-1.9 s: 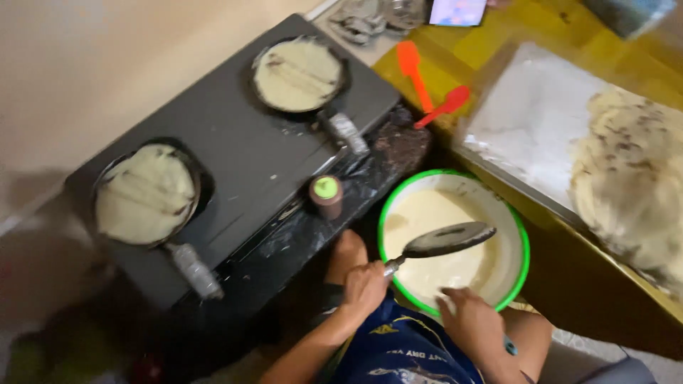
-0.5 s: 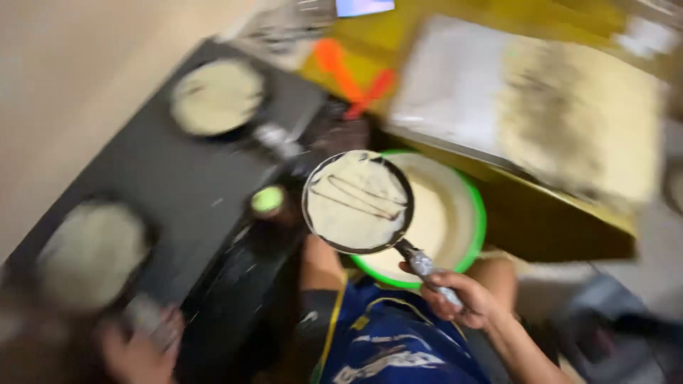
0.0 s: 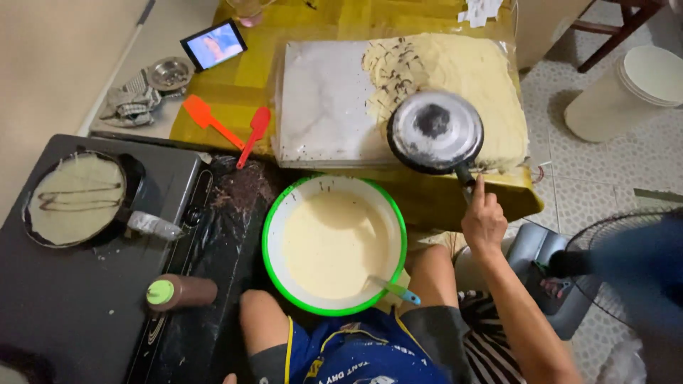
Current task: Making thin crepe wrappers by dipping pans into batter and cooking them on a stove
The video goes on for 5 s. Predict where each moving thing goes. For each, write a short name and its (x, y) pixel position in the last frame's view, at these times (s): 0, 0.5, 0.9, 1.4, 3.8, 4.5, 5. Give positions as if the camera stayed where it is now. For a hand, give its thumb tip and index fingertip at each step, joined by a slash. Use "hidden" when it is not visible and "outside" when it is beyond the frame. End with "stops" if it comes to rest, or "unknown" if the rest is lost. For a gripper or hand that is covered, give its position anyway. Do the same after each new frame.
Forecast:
black frying pan with foil-wrapped handle: (434, 131) (435, 117) (306, 123) (111, 329) (172, 253) (495, 316) (444, 256)
red silicone spatula: (254, 135) (254, 135) (254, 135) (254, 135) (260, 128) (547, 378) (523, 311)
right hand: (475, 204)/(481, 174) (482, 187)/(486, 162) (362, 225)/(357, 250) (198, 320)/(201, 260) (249, 151)/(266, 142) outside (514, 350)/(515, 339)

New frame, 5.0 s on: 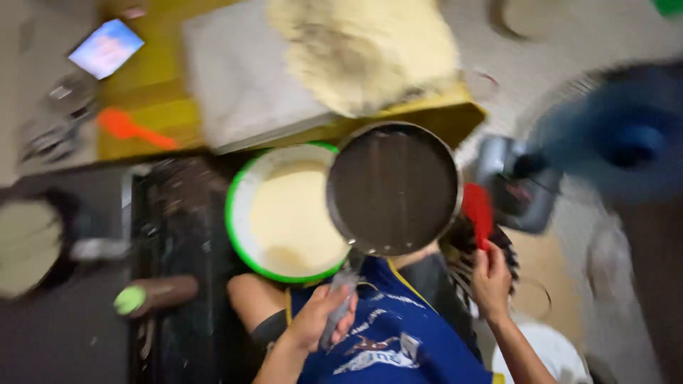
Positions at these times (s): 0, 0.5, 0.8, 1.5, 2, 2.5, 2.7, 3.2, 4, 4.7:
black frying pan with foil-wrapped handle: (394, 189) (276, 227) (216, 246) (252, 229) (257, 210) (252, 210) (241, 199) (290, 216) (301, 201) (272, 229)
red silicone spatula: (479, 217) (181, 140) (172, 128) stops
ladle with green and teal handle: (357, 236) (357, 236) (357, 236) (357, 189) (311, 201) (284, 184) (285, 202) (324, 193) (348, 168) (358, 235)
right hand: (480, 254)/(481, 245) (215, 160)/(203, 141) (279, 201)/(268, 181) (397, 188)/(385, 181) (366, 210)/(346, 197) (342, 190)/(316, 180) (346, 203)/(321, 201) (368, 208)/(356, 186) (392, 194)/(389, 170) (380, 254)/(370, 233)

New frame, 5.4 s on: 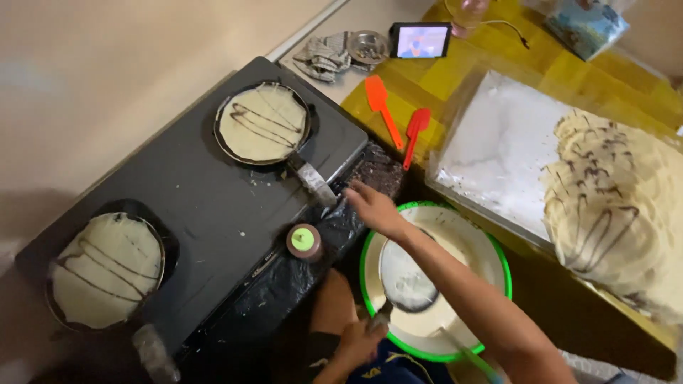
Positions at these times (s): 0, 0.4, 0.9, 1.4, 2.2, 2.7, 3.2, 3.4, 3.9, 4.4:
black frying pan with foil-wrapped handle: (410, 272) (375, 172) (263, 123) stops
black frying pan with foil-wrapped handle: (263, 124) (276, 93) (472, 172) (629, 115) (495, 125) (192, 263) (361, 276) (435, 299) (451, 298) (168, 249)
chocolate sauce squeeze bottle with green cap: (305, 242) (305, 242) (305, 242) (305, 242) (305, 242) (311, 244) (432, 293) (482, 333) (512, 366) (341, 249)
left hand: (386, 324)/(377, 335) (377, 266)/(374, 270) (302, 166)/(317, 177) (343, 244)/(372, 279) (436, 298)/(423, 268) (257, 371)/(261, 383) (344, 366)/(337, 380) (398, 366)/(388, 380) (411, 367)/(400, 381) (244, 370)/(249, 374)
right hand: (348, 194)/(350, 186) (323, 144)/(314, 158) (528, 253)/(522, 264) (626, 197)/(649, 169) (528, 227)/(508, 250) (309, 275)/(337, 223) (417, 308)/(437, 272) (476, 348)/(491, 314) (498, 380)/(524, 348) (331, 273)/(342, 255)

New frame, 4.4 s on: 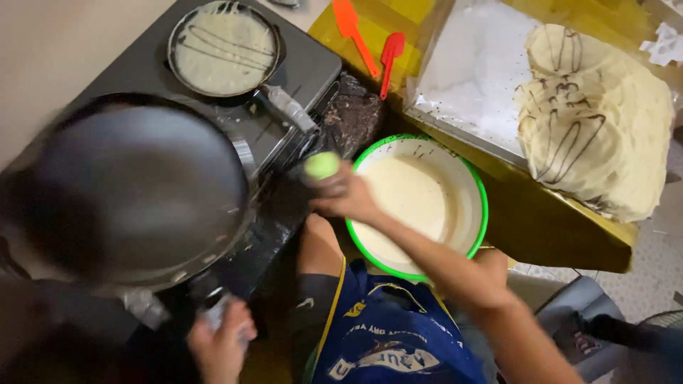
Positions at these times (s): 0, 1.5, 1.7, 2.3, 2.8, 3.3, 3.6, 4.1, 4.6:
black frying pan with foil-wrapped handle: (137, 192) (420, 201) (408, 183) (396, 178) (432, 214) (450, 208) (454, 213) (437, 204) (415, 206)
chocolate sauce squeeze bottle with green cap: (324, 176) (286, 185) stops
ladle with green and teal handle: hidden (477, 235) (472, 217) (472, 206) (470, 217) (488, 220) (492, 216) (451, 261) (447, 272)
left hand: (240, 303)/(245, 307) (378, 241)/(368, 256) (373, 231)/(364, 247) (383, 255)/(384, 271) (400, 241)/(386, 257) (398, 262)/(385, 272) (399, 265)/(390, 280) (375, 253)/(357, 256) (360, 254)/(362, 254)
right hand: (317, 202)/(326, 185) (526, 281)/(523, 257) (517, 266)/(517, 241) (528, 260)/(521, 233) (507, 262)/(510, 239) (519, 268)/(528, 248) (532, 265)/(537, 245) (474, 290)/(474, 275) (447, 283)/(477, 288)

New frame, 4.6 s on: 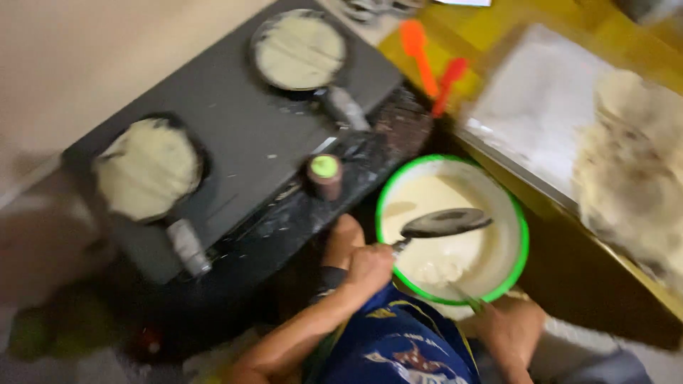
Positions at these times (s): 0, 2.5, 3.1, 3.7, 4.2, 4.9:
black frying pan with foil-wrapped handle: (147, 170) outside (338, 144) (265, 188) (454, 257) (347, 182)
black frying pan with foil-wrapped handle: (446, 223) hidden (149, 175) stops
chocolate sauce squeeze bottle with green cap: (326, 176) (326, 176) (348, 173) (369, 170) (514, 257) (465, 206)
left hand: (382, 258)/(385, 259) (380, 258)/(366, 260) (401, 253)/(393, 236) (291, 288)/(284, 297) (416, 319)/(399, 321) (344, 282)/(333, 288)
right hand: (465, 307)/(495, 318) outside (395, 240)/(376, 263) (344, 179)/(372, 162) (501, 267)/(512, 239) (445, 211)/(465, 192)

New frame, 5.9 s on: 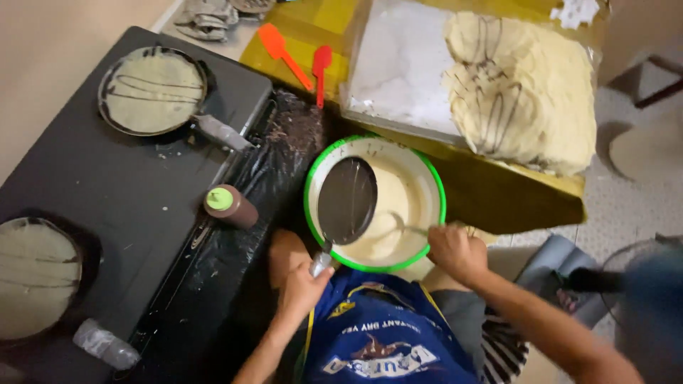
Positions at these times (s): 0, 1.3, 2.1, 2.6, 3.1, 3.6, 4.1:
black frying pan with foil-wrapped handle: (347, 201) (336, 179) (380, 197) (399, 192) (368, 196) (371, 205) (348, 191)
ladle with green and teal handle: (416, 229) (403, 155) (421, 192) (453, 185) (458, 201) (419, 252) (416, 252)
left hand: (331, 268)/(314, 273) (331, 246)/(333, 261) (356, 227)/(347, 246) (367, 256)/(353, 265) (342, 252)/(322, 256) (312, 243)/(314, 251) (336, 254)/(327, 262)
right hand: (441, 240)/(441, 236) (460, 192)/(443, 172) (456, 232)/(454, 206) (483, 233)/(485, 207) (479, 239)/(487, 221) (439, 274)/(442, 276) (383, 185)/(380, 178)

